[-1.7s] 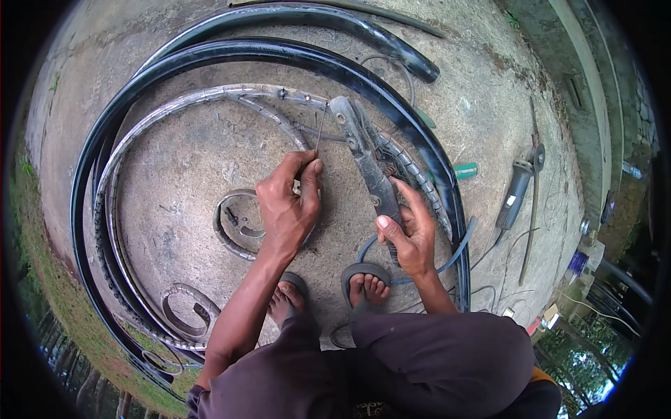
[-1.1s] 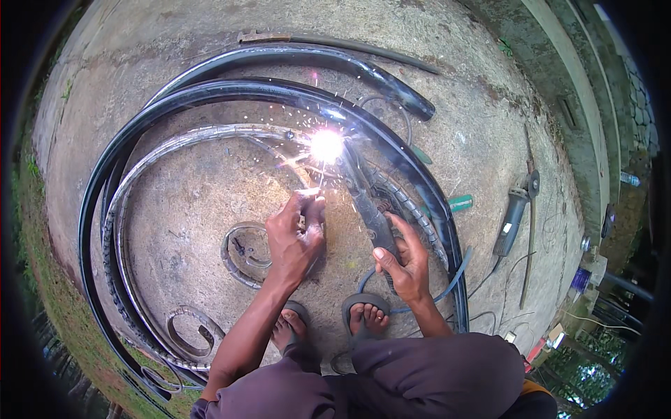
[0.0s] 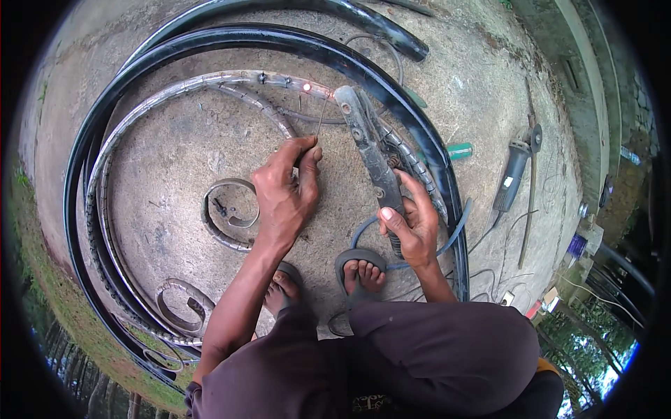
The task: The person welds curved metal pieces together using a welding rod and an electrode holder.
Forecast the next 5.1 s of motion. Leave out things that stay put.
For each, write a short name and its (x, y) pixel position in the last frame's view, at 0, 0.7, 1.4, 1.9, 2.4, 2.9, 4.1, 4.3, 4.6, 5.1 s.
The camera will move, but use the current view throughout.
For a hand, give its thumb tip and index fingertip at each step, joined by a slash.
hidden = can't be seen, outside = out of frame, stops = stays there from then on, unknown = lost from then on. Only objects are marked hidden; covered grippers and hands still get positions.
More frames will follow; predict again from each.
black electrode holder: (374, 162) (373, 168) (381, 166) (386, 173) (379, 165) (377, 166) (456, 180) (455, 199) (451, 228) (423, 164)
short thin filler wire: (320, 124) (319, 133) (327, 128) (338, 127) (335, 123) (335, 125) (240, 154) (245, 148) (245, 153) (245, 153)
left hand: (313, 149)/(311, 141) (313, 165)/(314, 143) (319, 162)/(317, 149) (331, 154)/(328, 146) (329, 152)/(327, 143) (325, 154)/(324, 144) (243, 177)/(241, 169) (244, 174)/(240, 160) (236, 178)/(216, 152) (306, 242)/(299, 223)
right hand: (385, 209)/(396, 172) (383, 208)/(394, 171) (392, 212)/(404, 176) (396, 219)/(406, 183) (390, 210)/(399, 175) (388, 212)/(398, 177) (424, 217)/(453, 180) (437, 238)/(426, 197) (438, 286)/(410, 198) (421, 218)/(437, 148)

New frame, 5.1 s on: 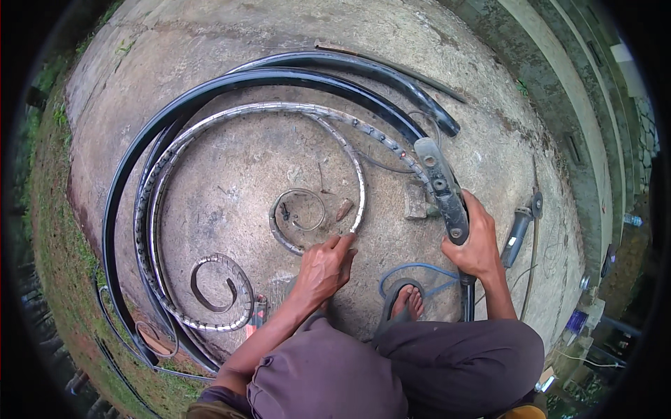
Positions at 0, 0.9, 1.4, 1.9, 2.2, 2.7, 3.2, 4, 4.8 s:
black electrode holder: (449, 201) (378, 220) (414, 245) (436, 253) (422, 254) (454, 249) (598, 309) (436, 263) (423, 276)
long pale welding electrode: hidden hidden hidden hidden hidden hidden hidden (423, 238) (364, 226)
left hand: (352, 252)/(349, 236) (269, 350)/(246, 339) (299, 298)/(288, 284) (339, 289)/(331, 279) (335, 288)/(328, 278) (328, 282)/(322, 273) (312, 247)/(309, 242) (441, 235)/(443, 227) (410, 256)/(433, 238)
right hand: (444, 239)/(459, 191) (394, 243)/(383, 199) (419, 274)/(427, 229) (429, 285)/(446, 245) (422, 288)/(441, 248) (461, 283)/(484, 247) (599, 299)/(615, 284) (436, 294)/(466, 253) (432, 293)/(455, 265)

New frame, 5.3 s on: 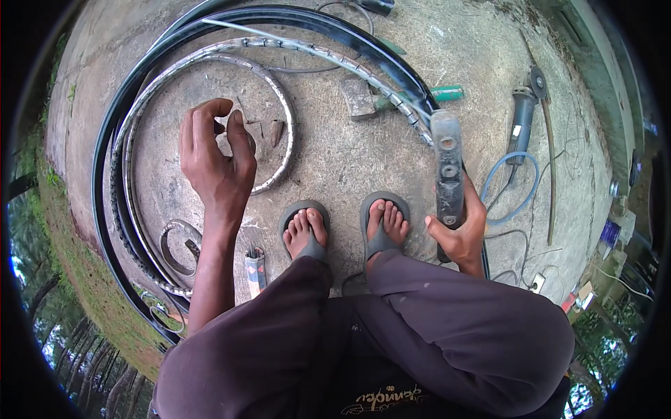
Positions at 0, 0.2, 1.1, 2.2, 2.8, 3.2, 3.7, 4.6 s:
black electrode holder: (449, 183) (498, 188) (491, 232) (475, 235) (486, 230) (472, 229) stops
short thin filler wire: (241, 108) (241, 108) (302, 68) (322, 70) stops
long pale welding electrode: (320, 50) (461, 50) (424, 107) (397, 123) (418, 105) (394, 120) stops
left hand: (236, 120)/(231, 106) (241, 129)/(226, 123) (299, 90)/(298, 89) (317, 87)/(315, 85) (316, 91)/(315, 88) stops
right hand: (435, 218)/(449, 171) (470, 228)/(475, 188) (474, 260)/(502, 229) (475, 251)/(493, 229) (470, 252)/(498, 224) (466, 252)/(489, 224) stops

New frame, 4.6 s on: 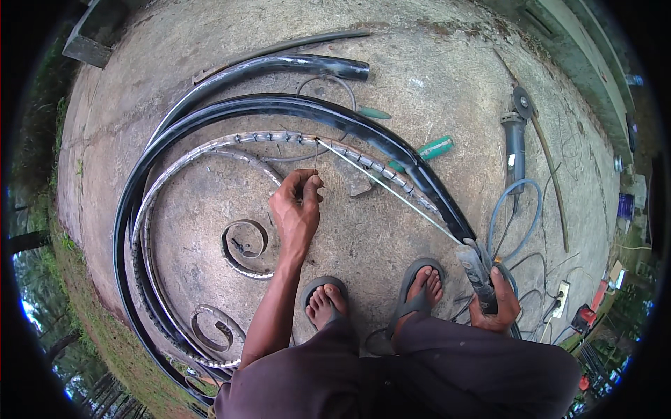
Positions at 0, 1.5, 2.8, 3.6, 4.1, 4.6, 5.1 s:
black electrode holder: (479, 277) (480, 270) (479, 270) (478, 270) (479, 266) (481, 251) (488, 261)
long pale welding electrode: (391, 190) (396, 183) (402, 189) (392, 185) (395, 181) (395, 174) (403, 168)
right hand: (479, 298)/(494, 270) (475, 298)/(492, 266) (474, 296)/(493, 264) (474, 297)/(492, 264) (472, 297)/(491, 262) (477, 282)/(495, 250) (483, 285)/(502, 255)

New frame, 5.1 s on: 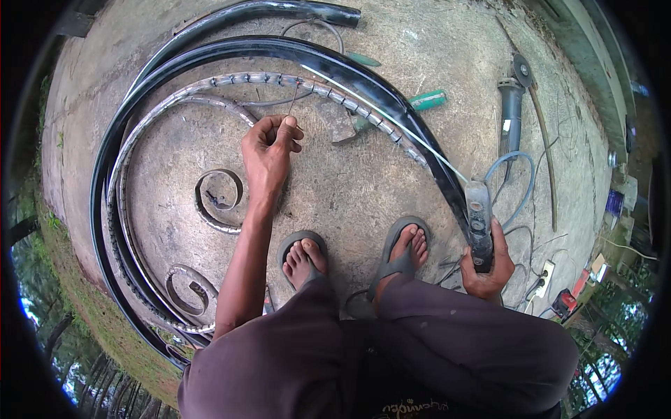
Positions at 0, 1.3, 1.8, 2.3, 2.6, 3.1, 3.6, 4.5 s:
black electrode holder: (479, 224) (469, 230) (490, 233) (479, 241) (476, 238) (471, 238) (476, 241) (484, 245)
short thin filler wire: (292, 103) hidden (298, 104) (311, 104) (305, 105) (307, 109) (308, 106) (324, 109)
long pale welding electrode: (392, 117) (386, 138) (408, 122) (399, 142) (390, 138) (388, 144) (395, 142) (409, 148)
left hand: (293, 117)/(295, 125) (289, 118)/(296, 123) (296, 120)/(301, 125) (308, 120)/(311, 122) (302, 118)/(307, 121) (303, 122)/(307, 126) (305, 122)/(308, 124) (321, 122)/(325, 126)
right hand: (472, 251)/(496, 219) (467, 257)/(487, 225) (479, 258)/(504, 230) (474, 263)/(496, 234) (472, 260)/(492, 230) (469, 260)/(488, 231) (472, 263)/(495, 233) (479, 268)/(500, 239)

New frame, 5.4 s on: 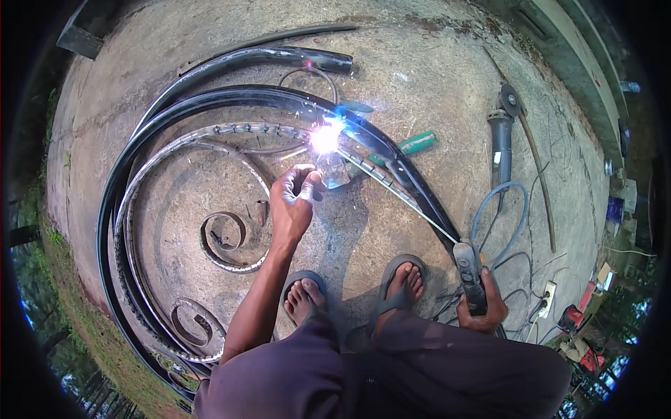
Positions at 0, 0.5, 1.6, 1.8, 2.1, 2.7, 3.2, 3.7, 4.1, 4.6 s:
black electrode holder: (471, 278) (473, 279) (486, 285) (481, 286) (478, 284) (471, 283) (482, 285) (479, 296) (478, 290) (475, 290)
short thin filler wire: (318, 161) (319, 158) (327, 162) (332, 163) (331, 162) (328, 165) (334, 170) (344, 169) stops
long pale welding electrode: (393, 190) (398, 190) (420, 191) (412, 196) (407, 196) (401, 197) (423, 200) (421, 213) (415, 205) (411, 205)
left hand: (316, 172)/(319, 174) (316, 173)/(320, 174) (325, 174)/(328, 176) (330, 176)/(333, 176) (329, 174)/(332, 175) (326, 178)/(329, 177) (332, 183)/(334, 186) (342, 180)/(344, 181) stops
right hand: (468, 298)/(485, 270) (469, 299)/(487, 270) (475, 307)/(496, 280) (474, 307)/(494, 281) (473, 304)/(493, 277) (466, 306)/(483, 278) (472, 307)/(495, 279) (474, 311)/(494, 289) (475, 306)/(494, 283) (472, 310)/(489, 284)

